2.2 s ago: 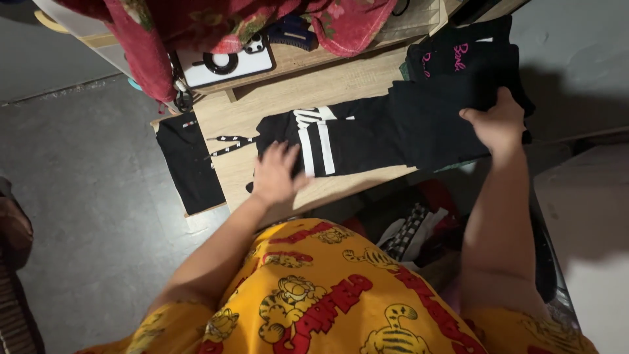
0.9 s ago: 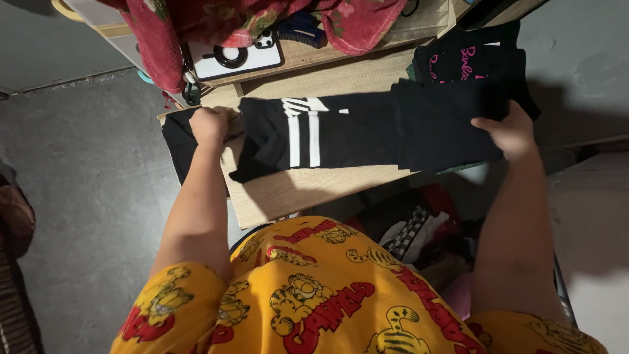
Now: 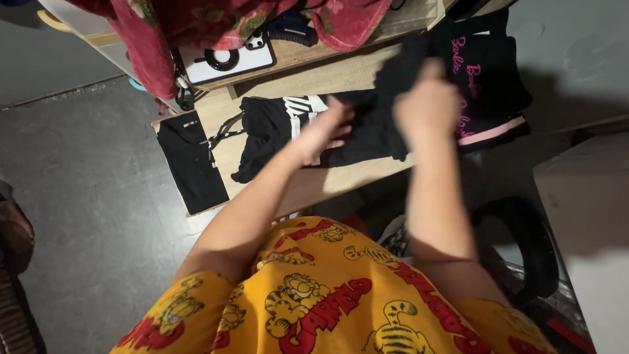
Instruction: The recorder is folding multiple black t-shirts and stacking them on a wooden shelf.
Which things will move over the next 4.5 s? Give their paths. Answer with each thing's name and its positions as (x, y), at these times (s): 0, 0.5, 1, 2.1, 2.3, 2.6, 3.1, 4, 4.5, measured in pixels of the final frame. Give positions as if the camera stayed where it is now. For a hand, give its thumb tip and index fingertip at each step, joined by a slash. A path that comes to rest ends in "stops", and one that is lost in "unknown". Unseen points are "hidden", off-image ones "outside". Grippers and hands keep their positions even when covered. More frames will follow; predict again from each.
black Macbeth hooded shirt: (349, 123) (288, 126) (289, 129) (294, 152) (309, 126) (301, 148) (297, 140) (308, 131) (306, 131)
left hand: (340, 110)/(350, 108) (247, 123)/(249, 112) (246, 118)/(217, 108) (256, 152)/(255, 118) (252, 148)/(248, 125) (247, 182)/(256, 164) (295, 157)/(280, 118) (263, 115)/(267, 120) (274, 100)/(271, 107)
right hand: (403, 98)/(432, 69) (305, 132)/(314, 103) (341, 153)/(326, 139) (340, 128)/(334, 122) (368, 138)/(370, 125) (366, 173)/(364, 178) (292, 149)/(297, 120) (354, 123)/(353, 131) (339, 93)/(335, 101)

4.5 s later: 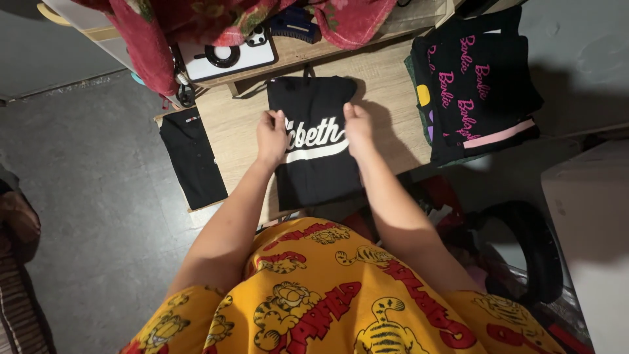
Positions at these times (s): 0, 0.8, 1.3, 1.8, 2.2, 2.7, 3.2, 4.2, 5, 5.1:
left hand: (282, 112)/(279, 119) (264, 90)/(260, 94) (281, 148)/(291, 152) (278, 152)/(277, 164) (287, 171)/(274, 180) (268, 102)/(273, 109) (275, 97)/(274, 109) (321, 153)/(311, 112) (301, 169)/(279, 140) (300, 169)/(275, 142)
right hand: (348, 103)/(344, 111) (352, 87)/(350, 93) (354, 149)/(354, 160) (369, 151)/(365, 166) (362, 156)/(363, 165) (342, 94)/(344, 102) (346, 94)/(347, 97) (302, 116)/(318, 92) (316, 165)/(328, 141) (329, 162)/(345, 142)

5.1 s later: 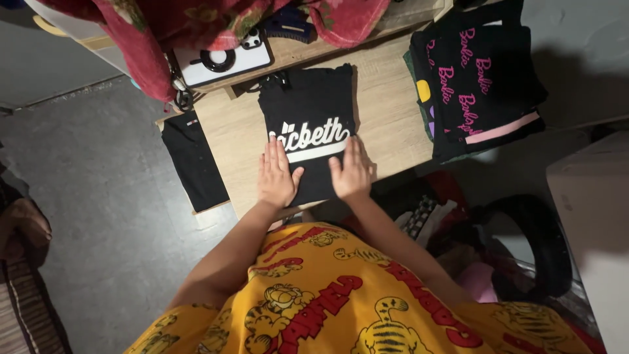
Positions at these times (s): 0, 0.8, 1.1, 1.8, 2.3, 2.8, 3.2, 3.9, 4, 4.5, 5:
black Macbeth hooded shirt: (310, 136) (314, 139) (316, 141) (314, 146) (321, 141) (329, 131) (342, 142) (319, 166) (318, 166) (321, 168) (312, 199)
left hand: (302, 167)/(277, 141) (279, 138)/(276, 142) (324, 154)/(311, 124) (330, 213)/(322, 164) (329, 177)/(315, 142) (342, 116)/(339, 87) (334, 129)/(311, 99) (316, 163)/(289, 127) (310, 164)/(280, 126) (284, 170)/(251, 150) (275, 190)/(270, 180)
right hand: (331, 159)/(347, 139) (343, 120)/(351, 131) (330, 135)/(336, 120) (315, 174)/(321, 145) (354, 160)/(368, 145) (330, 170)/(351, 147) (381, 172)/(400, 155) (319, 159)/(327, 135) (328, 148)/(340, 126) (390, 160)/(407, 153) (362, 204)/(355, 194)

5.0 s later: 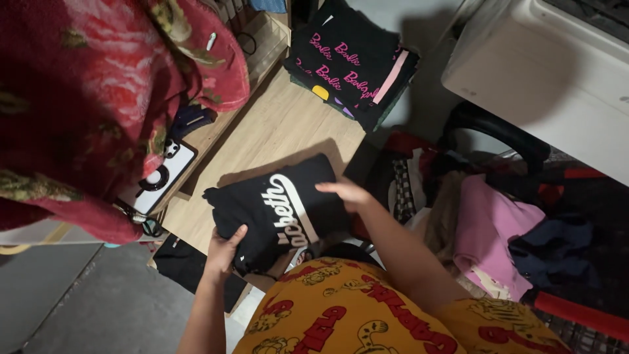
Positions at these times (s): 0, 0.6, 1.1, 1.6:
black Macbeth hooded shirt: (279, 211) (337, 106) (368, 9) (358, 6)
left hand: (243, 226)/(237, 219) (304, 88)/(285, 52) outside (381, 6)/outside
right hand: (318, 187)/(313, 182) (389, 129)/(377, 126) (404, 22)/(398, 21) (401, 26)/(425, 16)

